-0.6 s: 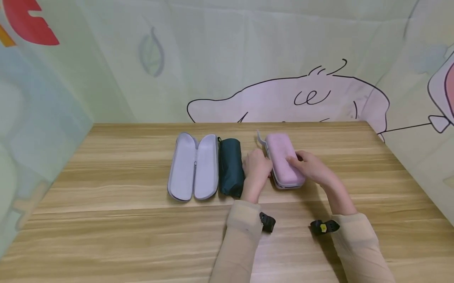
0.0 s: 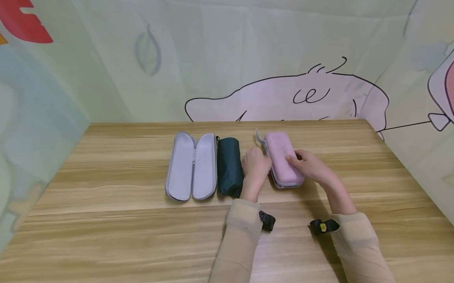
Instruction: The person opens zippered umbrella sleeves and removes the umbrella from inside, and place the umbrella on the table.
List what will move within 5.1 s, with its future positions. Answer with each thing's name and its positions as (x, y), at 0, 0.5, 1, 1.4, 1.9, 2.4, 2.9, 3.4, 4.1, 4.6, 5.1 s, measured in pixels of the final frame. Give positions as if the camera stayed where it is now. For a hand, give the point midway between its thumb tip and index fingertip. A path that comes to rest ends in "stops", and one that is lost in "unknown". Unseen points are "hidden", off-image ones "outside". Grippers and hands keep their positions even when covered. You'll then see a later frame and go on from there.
left hand: (255, 159) (255, 159) (255, 159) (259, 159) (263, 149) (279, 151) (280, 150) (279, 151) (276, 148) (275, 147) (269, 145)
right hand: (279, 155) (278, 155) (278, 155) (278, 154) (283, 152) (286, 158) (286, 161) stops

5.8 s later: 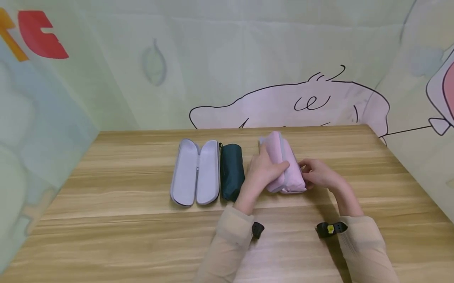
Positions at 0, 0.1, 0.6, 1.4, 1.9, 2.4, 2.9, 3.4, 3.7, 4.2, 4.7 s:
pink zippered umbrella case: (278, 163) (277, 163) (274, 165) (272, 166) stops
left hand: (266, 153) (265, 152) (258, 151) (245, 160) stops
right hand: (289, 170) (289, 170) (289, 171) (290, 172) (290, 168) (283, 153) (277, 163) stops

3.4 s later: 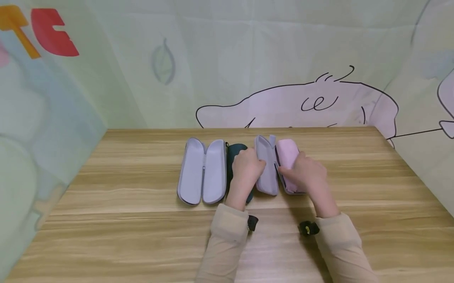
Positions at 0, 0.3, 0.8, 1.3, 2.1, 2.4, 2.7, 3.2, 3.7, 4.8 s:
pink folded umbrella: (292, 166) (292, 166) (293, 165) (291, 163) (295, 158) (299, 157) (304, 156) (312, 156) (318, 157) (317, 165)
right hand: (282, 165) (282, 164) (282, 165) (282, 161) (287, 156) (291, 155) (294, 153) (301, 153) (306, 155) (305, 164)

